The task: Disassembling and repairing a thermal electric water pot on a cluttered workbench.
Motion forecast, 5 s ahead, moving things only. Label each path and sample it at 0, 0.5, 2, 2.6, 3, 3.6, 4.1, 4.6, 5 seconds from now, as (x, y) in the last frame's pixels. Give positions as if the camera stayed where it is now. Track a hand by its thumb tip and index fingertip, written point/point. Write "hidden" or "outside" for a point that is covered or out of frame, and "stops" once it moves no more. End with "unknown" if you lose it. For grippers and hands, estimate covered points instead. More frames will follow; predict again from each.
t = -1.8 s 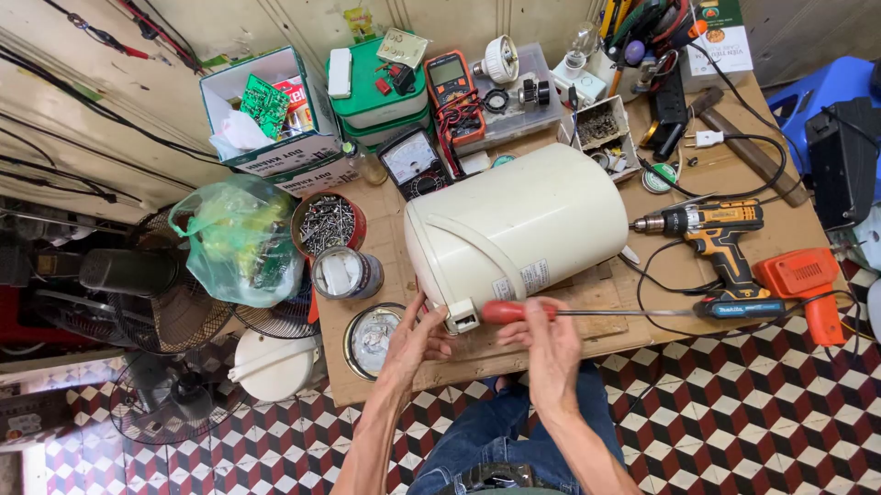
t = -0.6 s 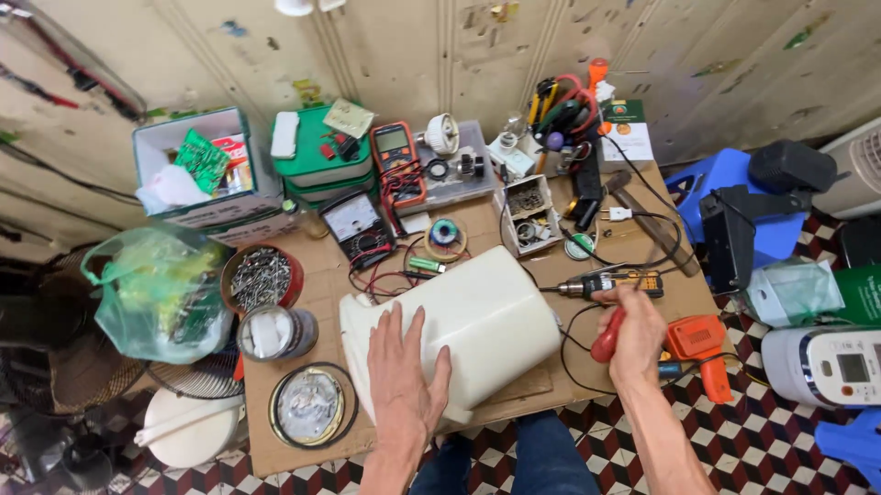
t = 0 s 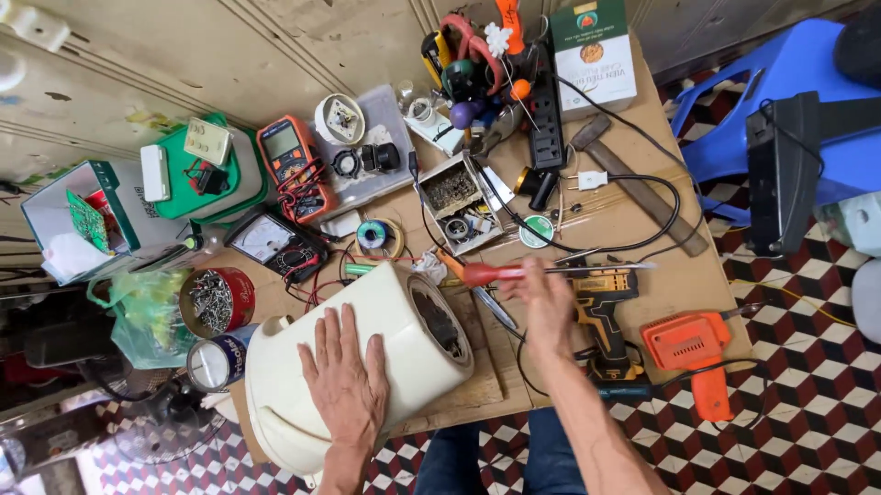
cream electric water pot: (361, 360) (353, 368) (326, 395) (320, 402) (318, 405) (295, 444) (337, 407) (312, 417) (292, 437)
red-handled screwdriver: (530, 271) (468, 291) (488, 295) (486, 267) (513, 248) (461, 298) (429, 338) (308, 383) (283, 400)
left hand: (376, 339)/(344, 306) (369, 348)/(336, 317) (368, 356)/(328, 329) (355, 354)/(317, 330) (358, 363)/(317, 338) (282, 417)/(233, 408) (204, 413)/(242, 386) (204, 404)/(235, 368) (208, 424)/(228, 373)
right hand: (529, 261)/(513, 266) (477, 270)/(463, 285) (479, 285)/(470, 294) (479, 258)/(466, 270) (515, 236)/(495, 248) (435, 276)/(443, 292) (399, 311)/(426, 344) (289, 392)/(310, 376) (271, 409)/(283, 387)

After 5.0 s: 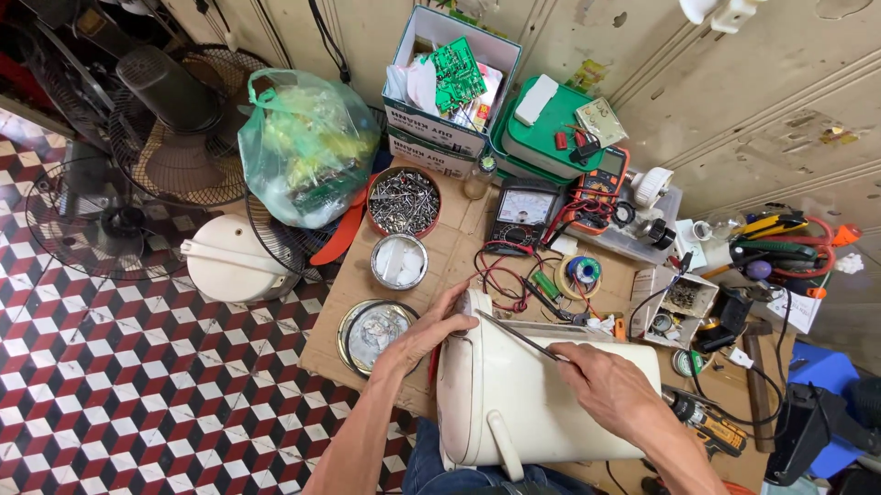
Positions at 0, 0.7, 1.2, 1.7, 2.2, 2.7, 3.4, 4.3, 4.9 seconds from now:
cream electric water pot: (542, 395) (544, 389) (541, 387) (537, 385) (542, 383) (548, 397) (558, 416) (556, 394) (590, 407)
red-handled screwdriver: (567, 362) (540, 419) (534, 411) (541, 401) (607, 449) (680, 427) (674, 467) (765, 406) hidden
left hand: (473, 321)/(466, 281) (463, 290)/(475, 281) (463, 292)/(469, 279) (453, 286)/(466, 278) (452, 285)/(461, 279) (450, 316)/(486, 326) (461, 384)/(453, 368) (492, 444)/(452, 416) (517, 462)/(459, 450)
right hand: (562, 363)/(557, 347) (533, 412)/(517, 371) (523, 401)/(513, 368) (519, 373)/(506, 348) (563, 387)/(566, 364) (665, 369)/(648, 409) (659, 416)/(646, 446) (705, 395)/(696, 374) (615, 354)/(622, 348)

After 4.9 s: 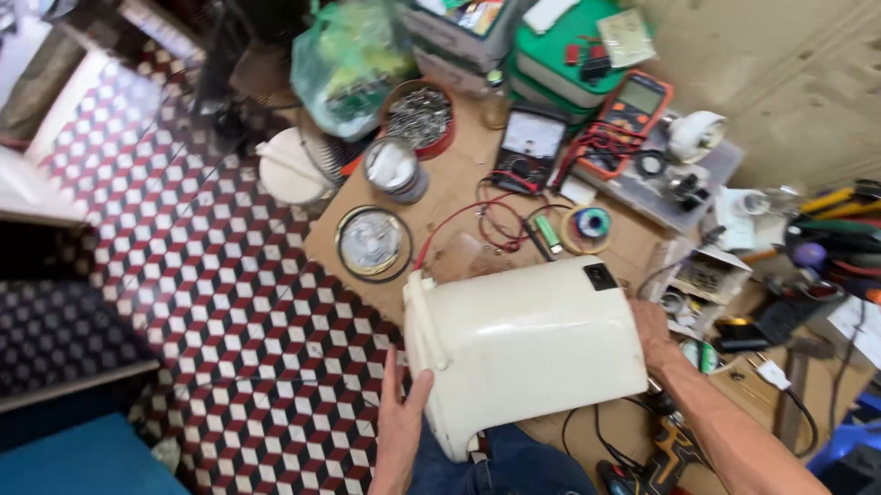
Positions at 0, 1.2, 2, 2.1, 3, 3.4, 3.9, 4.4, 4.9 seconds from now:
cream electric water pot: (523, 346) (509, 366) (513, 369) (512, 368) (510, 364) (511, 366) (514, 367) (502, 376) (499, 368)
orange-handled knife: hidden outside outside outside outside outside (465, 493) (454, 477) (462, 482)
left hand: (423, 368)/(387, 351) (449, 420)/(406, 346) (450, 430)/(425, 338) (449, 436)/(425, 339) (448, 434)/(423, 335) (442, 436)/(423, 336) (435, 441)/(427, 340) (428, 445)/(412, 344) (433, 419)/(408, 331)
right hand: (604, 327)/(616, 324) outside outside outside outside outside outside outside/(465, 489) outside/(473, 493)

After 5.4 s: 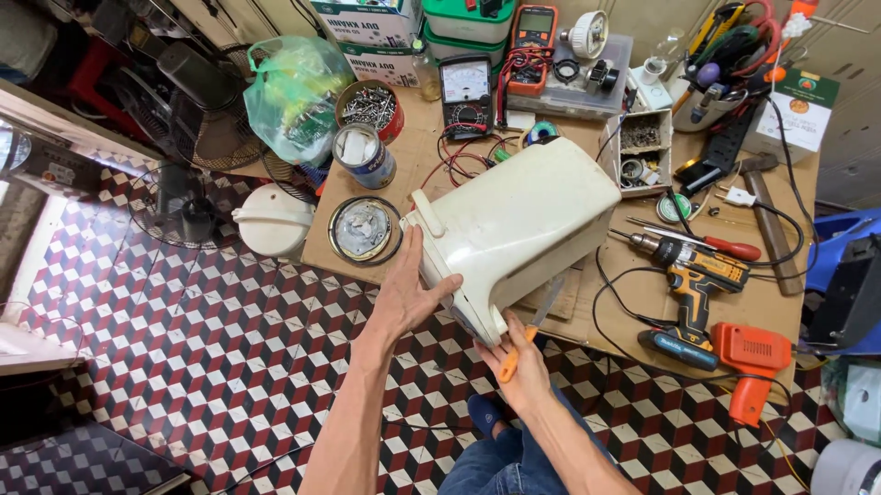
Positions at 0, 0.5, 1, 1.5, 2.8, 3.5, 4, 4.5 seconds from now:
cream electric water pot: (509, 231) (502, 195) (483, 176) (455, 168) (443, 159) (449, 154) (449, 154) (445, 147)
orange-handled knife: (530, 334) (541, 245) (489, 181) (511, 254) (480, 250) (487, 242) (509, 243) (452, 201)
left hand: (458, 280)/(408, 226) (418, 217)/(404, 218) (409, 196)/(389, 185) (392, 179)/(353, 161) (415, 200)/(363, 192) (420, 208)/(356, 193) (418, 210)/(359, 192) (432, 213)/(364, 185)
right hand: (510, 326)/(501, 314) (522, 258)/(511, 252) (474, 208)/(457, 207) (506, 262)/(506, 240) (508, 280)/(494, 238) (505, 249)/(500, 252) (529, 259)/(523, 246) (472, 210)/(463, 201)

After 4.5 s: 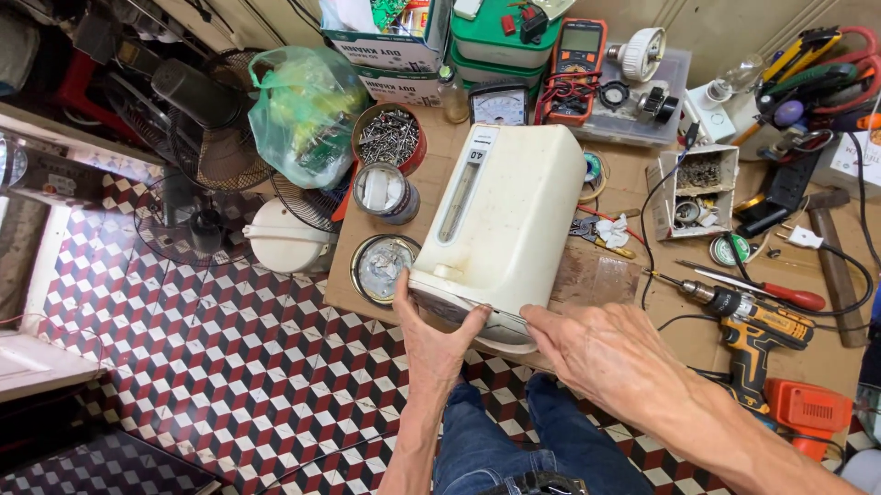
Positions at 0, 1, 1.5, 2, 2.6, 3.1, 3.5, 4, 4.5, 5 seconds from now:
cream electric water pot: (498, 231) (490, 228) (494, 228) (490, 238) (477, 251) (468, 250) (474, 248) (497, 232) (504, 219) (510, 222)
orange-handled knife: (515, 318) (548, 330) (560, 326) (512, 313) (498, 302) (465, 310) (520, 289) (505, 274) (518, 265) (536, 255)
left hand: (486, 312)/(405, 269) (523, 318)/(427, 281) (524, 322)/(431, 286) (533, 326)/(424, 296) (536, 328)/(429, 299) (530, 329)/(435, 304) (531, 331)/(437, 295) (531, 327)/(439, 293) (531, 329)/(442, 299) (534, 338)/(443, 303)
right hand: (541, 336)/(527, 316) (609, 378)/(580, 322) (589, 348)/(583, 329) (547, 334)/(540, 316) (527, 319)/(541, 299) (509, 333)/(515, 323) (531, 288)/(554, 293) (488, 310)/(498, 275) (505, 296)/(507, 267) (524, 284)/(523, 258)

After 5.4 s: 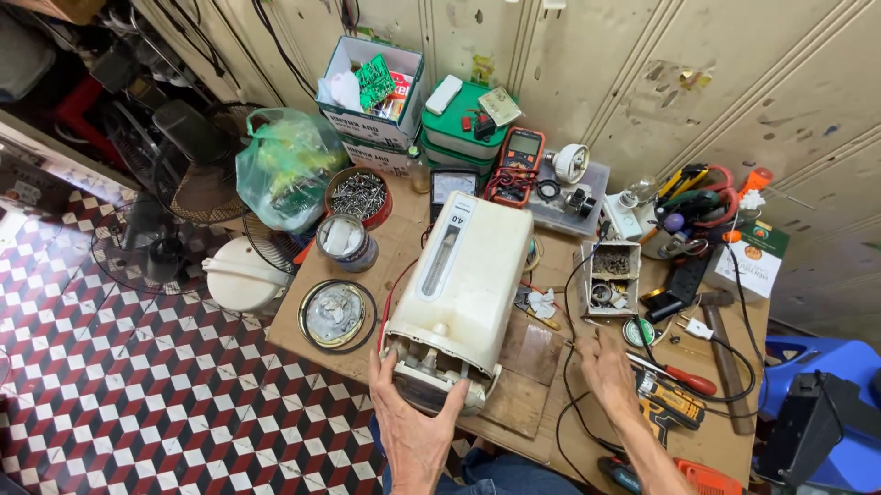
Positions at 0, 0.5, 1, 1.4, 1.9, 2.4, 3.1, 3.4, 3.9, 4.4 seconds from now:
cream electric water pot: (461, 296) (462, 290) (472, 304) (477, 318) (477, 315) (484, 324) (499, 278) (494, 307) (460, 325) (440, 350)
left hand: (464, 385)/(388, 351) (443, 370)/(376, 337) (410, 375)/(367, 323) (397, 365)/(362, 352) (404, 376)/(369, 360) (399, 364)/(367, 356) (371, 357)/(383, 337) (376, 365)/(392, 344) (372, 449)/(383, 418) (374, 362)/(339, 326)
right hand: (585, 334)/(597, 326) (530, 205)/(547, 196) (549, 258)/(557, 259) (567, 280)/(561, 287) (552, 272)/(557, 264) (559, 286)/(554, 279) (545, 289)/(579, 251) (479, 367)/(518, 309) (412, 436)/(426, 370) (409, 466)/(410, 395)

